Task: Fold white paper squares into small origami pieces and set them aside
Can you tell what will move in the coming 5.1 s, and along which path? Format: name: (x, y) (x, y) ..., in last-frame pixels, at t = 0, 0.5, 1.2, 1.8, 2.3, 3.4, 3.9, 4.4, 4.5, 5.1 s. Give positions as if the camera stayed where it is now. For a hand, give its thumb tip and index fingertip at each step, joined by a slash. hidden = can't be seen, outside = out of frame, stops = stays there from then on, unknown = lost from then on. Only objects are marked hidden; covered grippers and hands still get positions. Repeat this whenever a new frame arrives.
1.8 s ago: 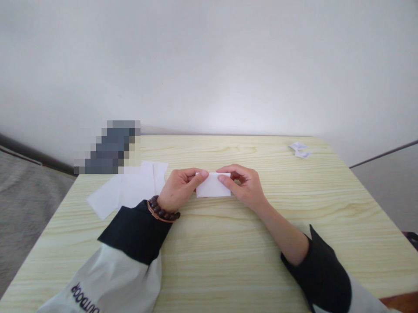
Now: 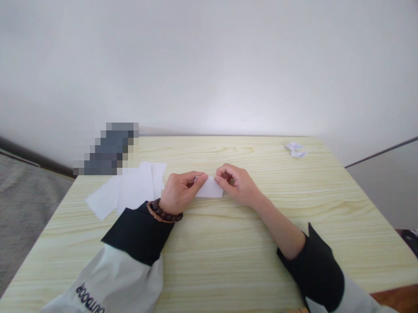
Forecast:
folded white paper: (210, 187) (213, 186) (215, 188) (215, 191) (213, 183) (214, 195) (217, 188) (216, 183) (217, 183) (211, 183)
right hand: (217, 179)/(219, 182) (218, 180)/(219, 180) (220, 183)/(219, 187) (220, 183)/(222, 187) (220, 176)/(220, 176) (216, 184)/(215, 186) (222, 175)/(221, 178) (223, 173)/(222, 176) (222, 174)/(220, 177) (219, 178)/(219, 170)

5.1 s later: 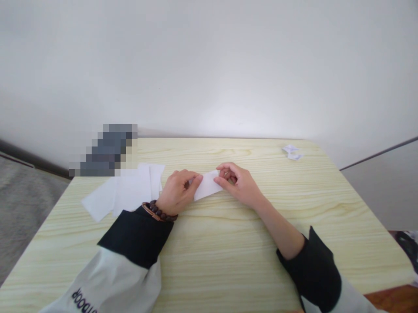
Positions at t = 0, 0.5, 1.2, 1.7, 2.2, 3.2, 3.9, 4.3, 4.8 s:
folded white paper: (208, 184) (212, 183) (210, 189) (210, 189) (210, 189) (211, 189) (211, 191) (212, 195) (211, 195)
left hand: (202, 177)/(202, 185) (206, 187)/(211, 174) (205, 187)/(209, 178) (206, 187)/(211, 179) (205, 187)/(210, 181) (207, 184)/(209, 180) (210, 181)/(208, 183) (214, 186)/(212, 189) (213, 184)/(211, 189)
right hand: (216, 180)/(216, 172) (217, 175)/(215, 177) (219, 188)/(209, 186) (223, 188)/(210, 184) (223, 188)/(211, 186) (227, 187)/(220, 187) (218, 182)/(218, 185) (218, 188)/(218, 191) (224, 184)/(219, 187)

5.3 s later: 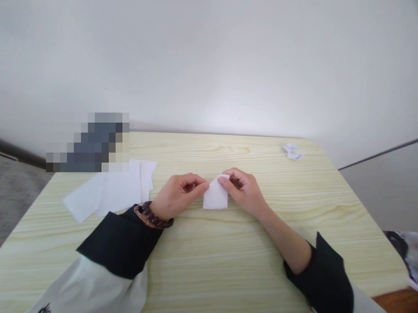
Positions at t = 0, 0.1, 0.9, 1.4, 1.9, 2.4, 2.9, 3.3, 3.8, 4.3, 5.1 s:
folded white paper: (216, 193) (218, 194) (207, 173) (208, 173) (208, 176) (209, 176) (207, 178) stops
left hand: (209, 184)/(208, 191) (210, 187)/(211, 189) (199, 171)/(196, 173) (205, 177)/(201, 177) (208, 183)/(206, 182) (210, 188)/(207, 189) (211, 193)/(208, 189) (212, 191)/(209, 193) (212, 196)/(213, 190) stops
right hand: (219, 180)/(220, 183) (220, 181)/(220, 182) (224, 187)/(212, 181) (219, 189)/(211, 188) (218, 191)/(210, 193) (216, 191)/(214, 190) (216, 186)/(219, 186) (215, 185)/(218, 184) (216, 186)/(215, 188) (214, 185)/(218, 186) (213, 185)/(219, 186)

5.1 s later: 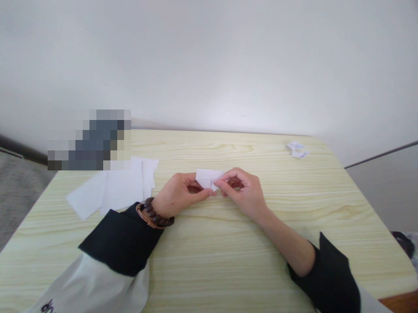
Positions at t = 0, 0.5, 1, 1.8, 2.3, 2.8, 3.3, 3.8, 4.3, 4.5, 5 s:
folded white paper: (209, 179) (211, 177) (210, 180) (212, 182) (214, 188) (210, 187) (215, 172) (212, 179) (214, 188) (213, 188) (211, 189)
left hand: (216, 194)/(216, 188) (216, 191)/(216, 183) (215, 195)/(217, 188) (215, 196)/(207, 204) (215, 203)/(210, 211) (211, 199)/(204, 209) (210, 178)/(206, 192) (207, 173)/(203, 184) (213, 181)/(210, 185) (212, 182)/(211, 185) (210, 178)/(209, 183)
right hand: (215, 184)/(221, 184) (215, 187)/(221, 181) (219, 182)/(224, 196) (218, 197)/(217, 201) (220, 205)/(218, 210) (221, 198)/(222, 207) (217, 188)/(218, 197) (223, 179)/(220, 174) (221, 183)/(219, 179) (221, 182)/(220, 181) (221, 184)/(214, 184)

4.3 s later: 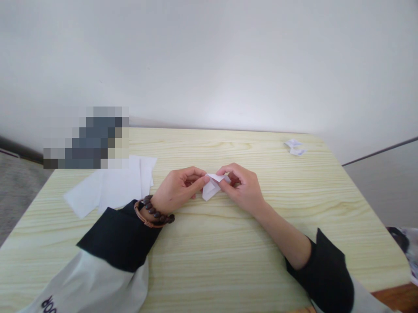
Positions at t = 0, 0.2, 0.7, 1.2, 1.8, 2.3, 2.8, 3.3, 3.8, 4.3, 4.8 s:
folded white paper: (212, 185) (211, 185) (209, 186) (206, 185) (203, 186) (202, 187) (204, 187) (207, 190) stops
left hand: (211, 179)/(209, 183) (210, 179)/(210, 182) (208, 175)/(207, 181) (208, 173)/(207, 180) (207, 172)/(207, 179) (206, 172)/(205, 178) (208, 175)/(209, 180) (209, 178)/(211, 183) (212, 180)/(211, 184) (212, 181)/(210, 185) (207, 175)/(206, 180)
right hand: (220, 180)/(217, 177) (219, 179)/(218, 178) (219, 182)/(212, 182) (220, 186)/(208, 183) (219, 187)/(207, 184) (216, 187)/(206, 184) (214, 184)/(218, 191) (213, 186)/(218, 194) (215, 186)/(222, 196) (219, 190)/(225, 199) (222, 189)/(224, 197)

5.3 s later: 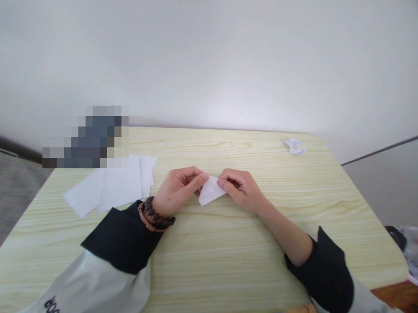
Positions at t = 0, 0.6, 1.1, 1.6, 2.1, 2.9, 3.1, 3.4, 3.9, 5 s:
folded white paper: (211, 190) (211, 191) (210, 192) (213, 194) (218, 178) (212, 167) (215, 170) (213, 170) (213, 175) (211, 180)
left hand: (212, 178)/(211, 184) (215, 183)/(212, 192) (211, 178)/(207, 194) (215, 186)/(212, 191) (212, 178)/(212, 187) (211, 176)/(210, 180) (212, 178)/(210, 181) (215, 183)/(212, 180) (211, 176)/(210, 172) (206, 181)/(209, 172)
right hand: (218, 183)/(221, 191) (217, 183)/(222, 192) (215, 185)/(219, 192) (218, 180)/(221, 191) (219, 174)/(220, 181) (218, 179)/(214, 172) (218, 183)/(216, 167) (220, 185)/(217, 167) (222, 182)/(216, 173) (218, 179)/(214, 175)

